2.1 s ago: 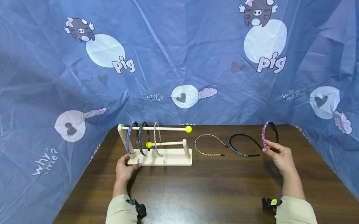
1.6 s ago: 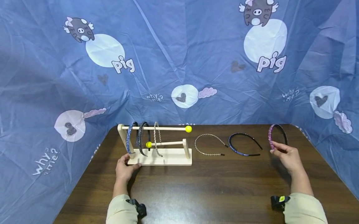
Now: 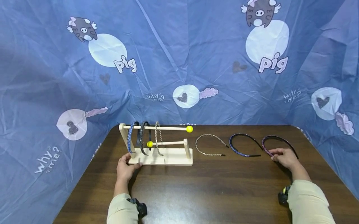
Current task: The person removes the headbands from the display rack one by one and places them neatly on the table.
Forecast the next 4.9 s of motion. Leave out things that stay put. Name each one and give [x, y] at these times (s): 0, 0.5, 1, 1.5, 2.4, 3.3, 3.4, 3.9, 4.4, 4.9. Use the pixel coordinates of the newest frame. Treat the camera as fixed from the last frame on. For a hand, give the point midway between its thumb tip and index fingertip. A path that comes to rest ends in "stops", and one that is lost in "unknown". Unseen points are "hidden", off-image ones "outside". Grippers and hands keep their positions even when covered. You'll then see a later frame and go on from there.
right hand: [264, 153] [266, 148] [256, 142] [234, 145] [201, 146] [176, 148] [175, 148] [167, 149] [160, 150] [160, 147]

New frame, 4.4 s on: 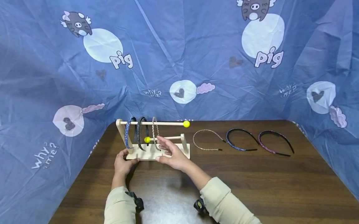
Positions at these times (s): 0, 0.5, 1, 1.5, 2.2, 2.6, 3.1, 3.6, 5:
gold braided headband: [153, 121] [154, 124] [157, 121] [164, 113] [178, 109] [193, 106] [206, 110] [208, 119] [199, 141]
right hand: [157, 145] [157, 143] [160, 139] [164, 136] [176, 133] [188, 132] [198, 138] [202, 145] [200, 166]

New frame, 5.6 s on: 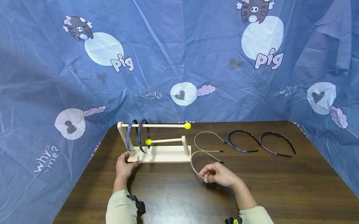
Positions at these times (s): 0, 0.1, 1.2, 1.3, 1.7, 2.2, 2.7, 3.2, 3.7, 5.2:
gold braided headband: [192, 157] [191, 159] [185, 166] [187, 161] stops
right hand: [200, 175] [200, 175] [198, 174] [196, 173] [184, 169] [172, 161] [162, 154] [153, 146] [144, 143] [143, 144]

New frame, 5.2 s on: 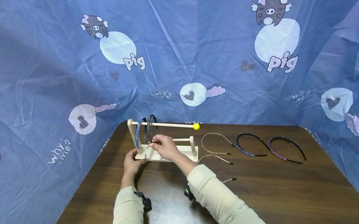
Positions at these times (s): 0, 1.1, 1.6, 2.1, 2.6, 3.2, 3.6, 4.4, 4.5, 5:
black glitter headband: [150, 119] [173, 110] [184, 107] [201, 107] [216, 111] [230, 119] [232, 128] [239, 135] [240, 136] [246, 145]
right hand: [151, 143] [170, 134] [184, 133] [197, 133] [210, 137] [222, 145] [226, 153] [238, 159] [239, 160] [246, 166]

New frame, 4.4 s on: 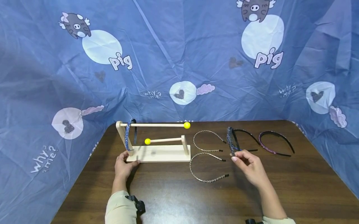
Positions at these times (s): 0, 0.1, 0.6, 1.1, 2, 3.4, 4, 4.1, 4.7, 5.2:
black glitter headband: [229, 133] [230, 134] [236, 142] [233, 151] [231, 159] stops
right hand: [229, 156] [230, 157] [236, 163] [237, 171] [238, 173] [230, 169] [215, 165] [211, 164] [195, 160] [187, 156]

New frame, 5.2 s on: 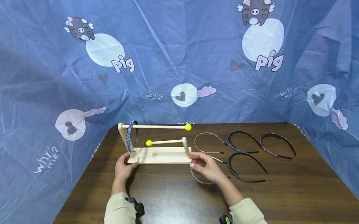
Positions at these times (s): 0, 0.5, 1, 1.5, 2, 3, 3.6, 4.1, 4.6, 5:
right hand: [188, 157] [178, 152] [169, 148] [159, 147] [149, 146] [132, 145] [133, 143] [133, 141] [135, 141] [136, 140]

